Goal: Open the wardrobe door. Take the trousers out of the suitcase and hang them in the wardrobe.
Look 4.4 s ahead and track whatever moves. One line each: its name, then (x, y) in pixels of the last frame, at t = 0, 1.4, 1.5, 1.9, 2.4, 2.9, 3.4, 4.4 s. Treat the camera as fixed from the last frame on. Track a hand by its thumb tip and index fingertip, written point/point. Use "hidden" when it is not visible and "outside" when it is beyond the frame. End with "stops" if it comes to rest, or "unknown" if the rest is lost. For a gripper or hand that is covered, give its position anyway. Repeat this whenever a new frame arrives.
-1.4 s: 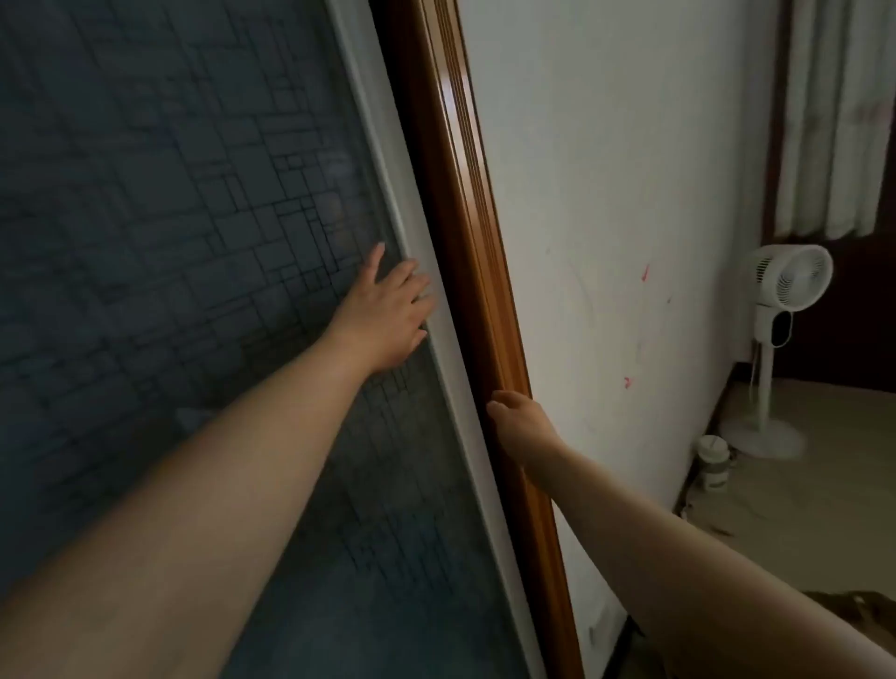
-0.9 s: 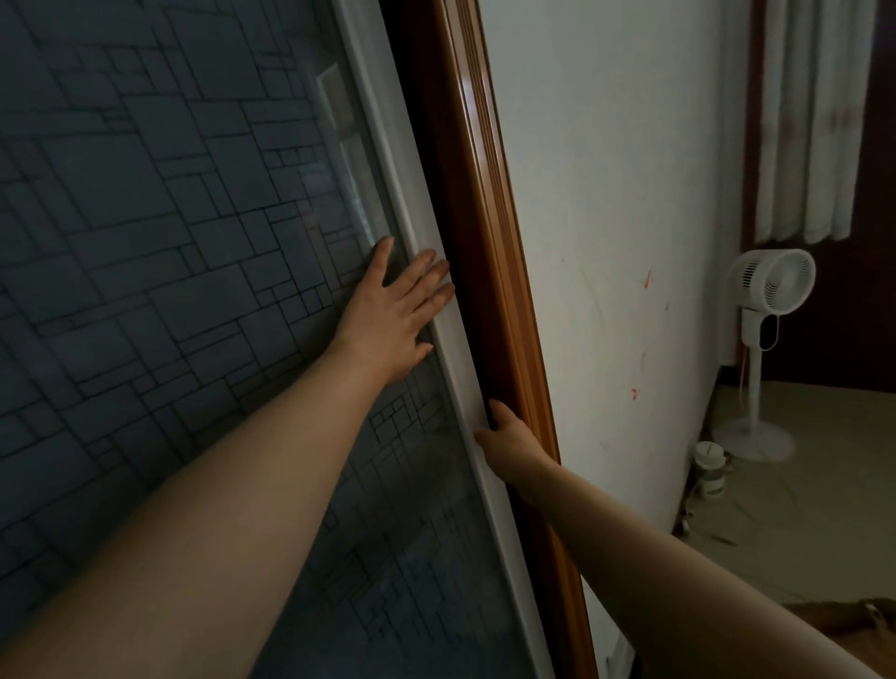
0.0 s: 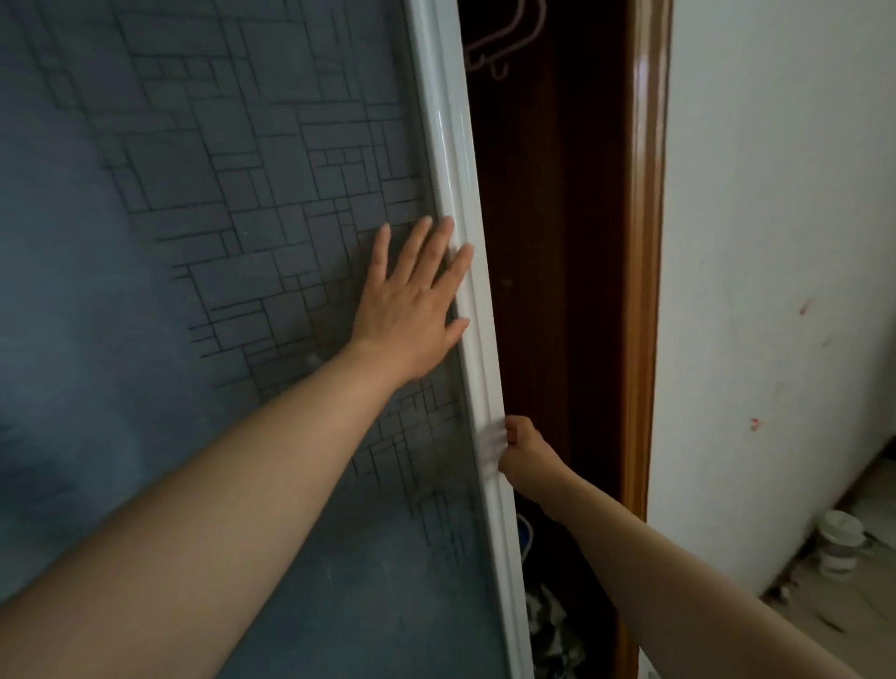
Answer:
sliding glass wardrobe door with white frame: (252, 322) outside outside outside outside outside hidden hidden
left hand: (473, 311)/(469, 234) outside outside outside outside (26, 450)/outside (492, 444)/(505, 438) outside
right hand: (506, 459)/(504, 420) (163, 641)/(125, 643) (141, 661)/(99, 658) outside outside (225, 568)/(231, 541) (579, 522)/(565, 507) outside

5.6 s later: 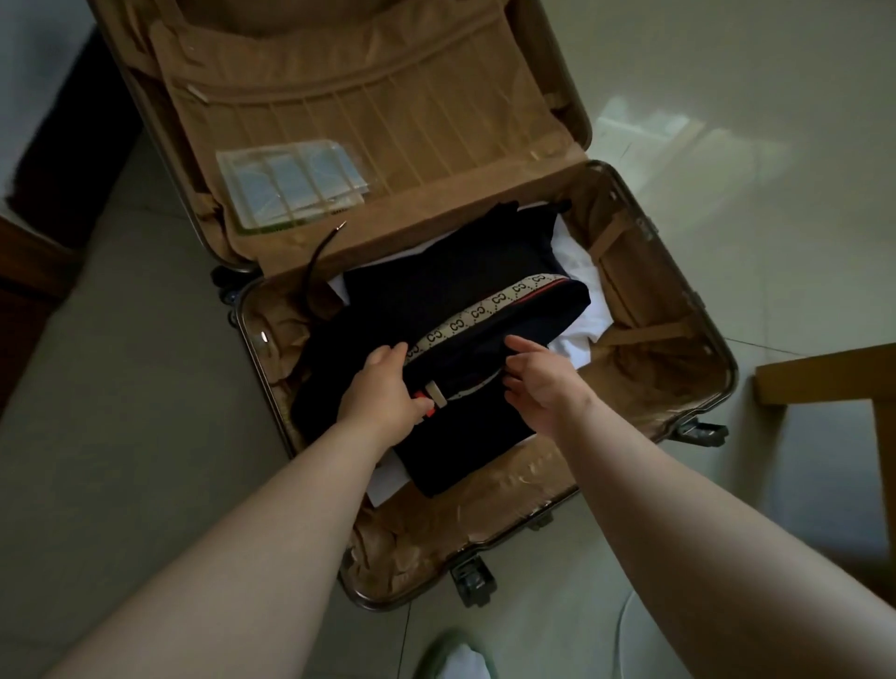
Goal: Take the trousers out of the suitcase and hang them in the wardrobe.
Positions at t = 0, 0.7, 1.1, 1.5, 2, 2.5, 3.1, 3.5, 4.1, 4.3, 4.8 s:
black trousers with striped waistband: (448, 343) (451, 277) hidden hidden hidden hidden hidden hidden hidden hidden hidden
left hand: (432, 395)/(400, 337) (403, 313)/(411, 299) outside unknown
right hand: (507, 367)/(500, 342) (494, 272)/(487, 246) outside unknown

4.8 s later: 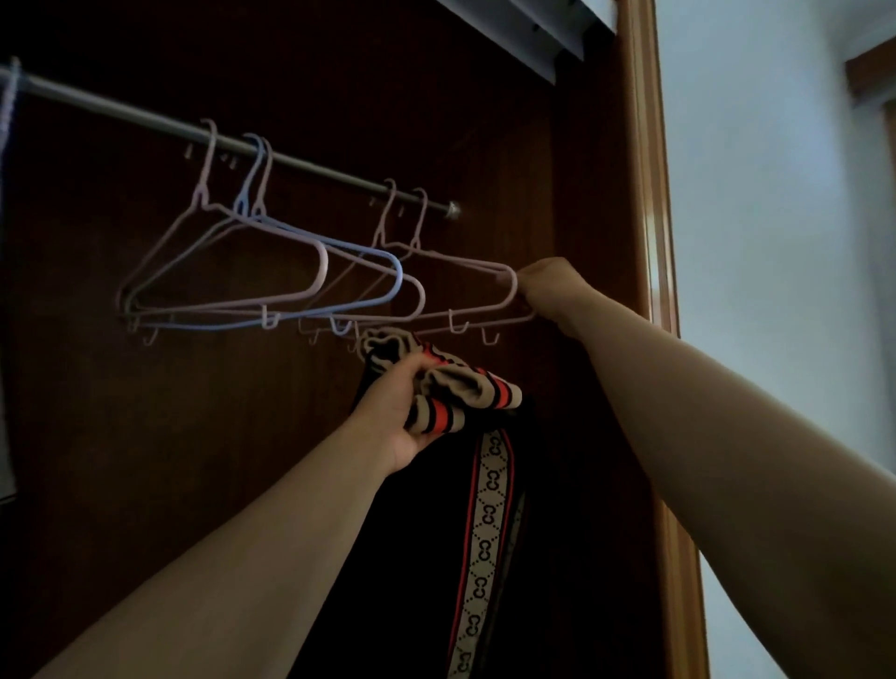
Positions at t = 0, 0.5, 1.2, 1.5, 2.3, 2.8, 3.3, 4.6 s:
black trousers with striped waistband: (434, 518) (441, 558) outside hidden hidden hidden hidden hidden
pink plastic hanger: (437, 291) (465, 274) (666, 542) outside hidden hidden outside outside
left hand: (447, 366)/(454, 376) (445, 385)/(458, 395) (576, 574)/(604, 561) outside outside outside unknown
right hand: (499, 277)/(503, 292) (552, 264)/(539, 284) outside unknown

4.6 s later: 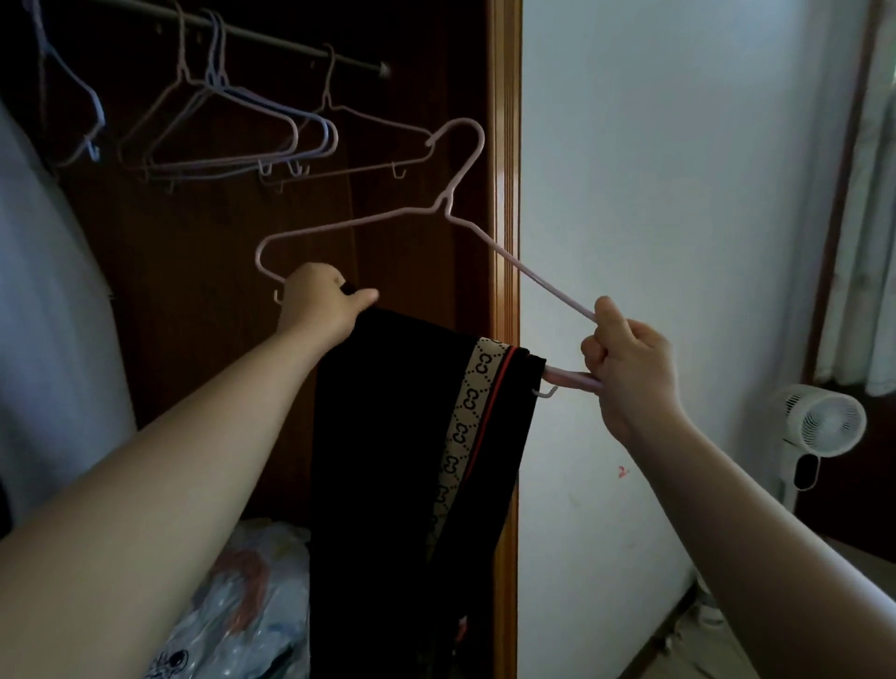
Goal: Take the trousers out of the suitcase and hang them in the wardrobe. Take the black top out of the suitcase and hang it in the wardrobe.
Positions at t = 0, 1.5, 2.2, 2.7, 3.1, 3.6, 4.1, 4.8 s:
black trousers with striped waistband: (413, 469) (400, 288) (360, 238) (376, 265) (378, 288) stops
pink plastic hanger: (434, 273) (404, 178) (361, 113) (376, 145) (379, 147) (379, 147) hidden hidden
pink plastic hanger: (340, 140) (331, 134) (311, 125) (315, 138) (317, 133) (317, 133) hidden hidden
left hand: (379, 289)/(353, 304) (369, 156)/(380, 144) (326, 136)/(340, 137) (332, 147)/(348, 151) (324, 174)/(359, 173) (442, 281)/(469, 281) (652, 537)/(675, 541) outside
right hand: (593, 299)/(589, 334) (491, 155)/(480, 184) (412, 71)/(409, 93) (421, 122)/(424, 137) unknown

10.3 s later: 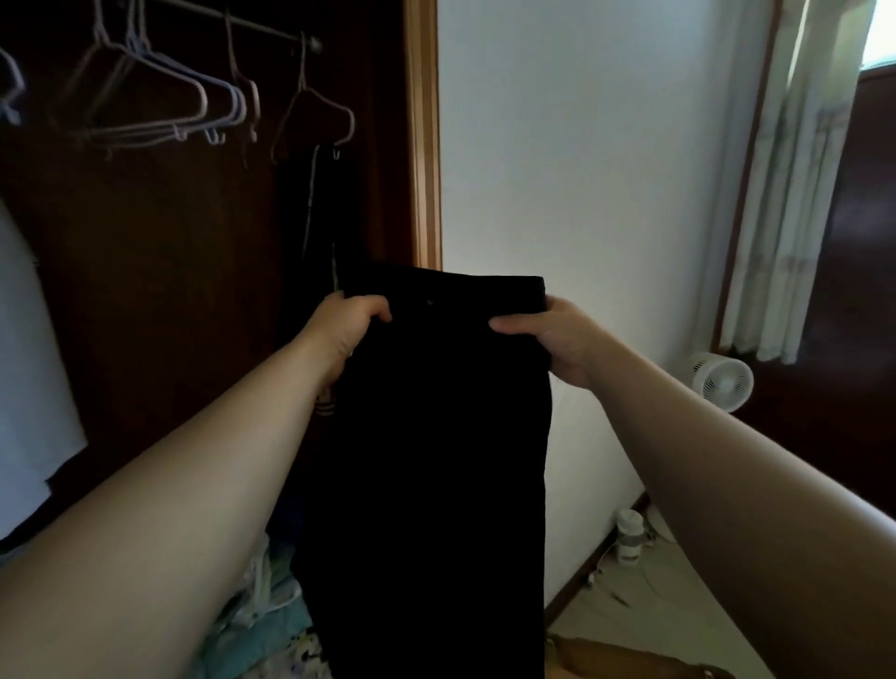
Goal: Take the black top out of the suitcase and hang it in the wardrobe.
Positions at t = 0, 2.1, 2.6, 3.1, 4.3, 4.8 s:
plain black garment: (434, 469) (232, 271) (264, 319) (313, 366) (319, 385) (342, 360)
pink plastic hanger: (241, 101) (252, 83) (307, 189) (269, 224) (294, 231) (306, 236)
left hand: (390, 314)/(396, 304) (218, 188)/(223, 191) (257, 223)/(268, 226) (285, 234)/(299, 228) (377, 301)/(336, 273) (326, 254)/(332, 249)
right hand: (490, 328)/(487, 307) (274, 86)/(263, 87) (354, 187)/(349, 204) (370, 246)/(378, 282) (370, 224)/(375, 254) (366, 231)/(368, 262)

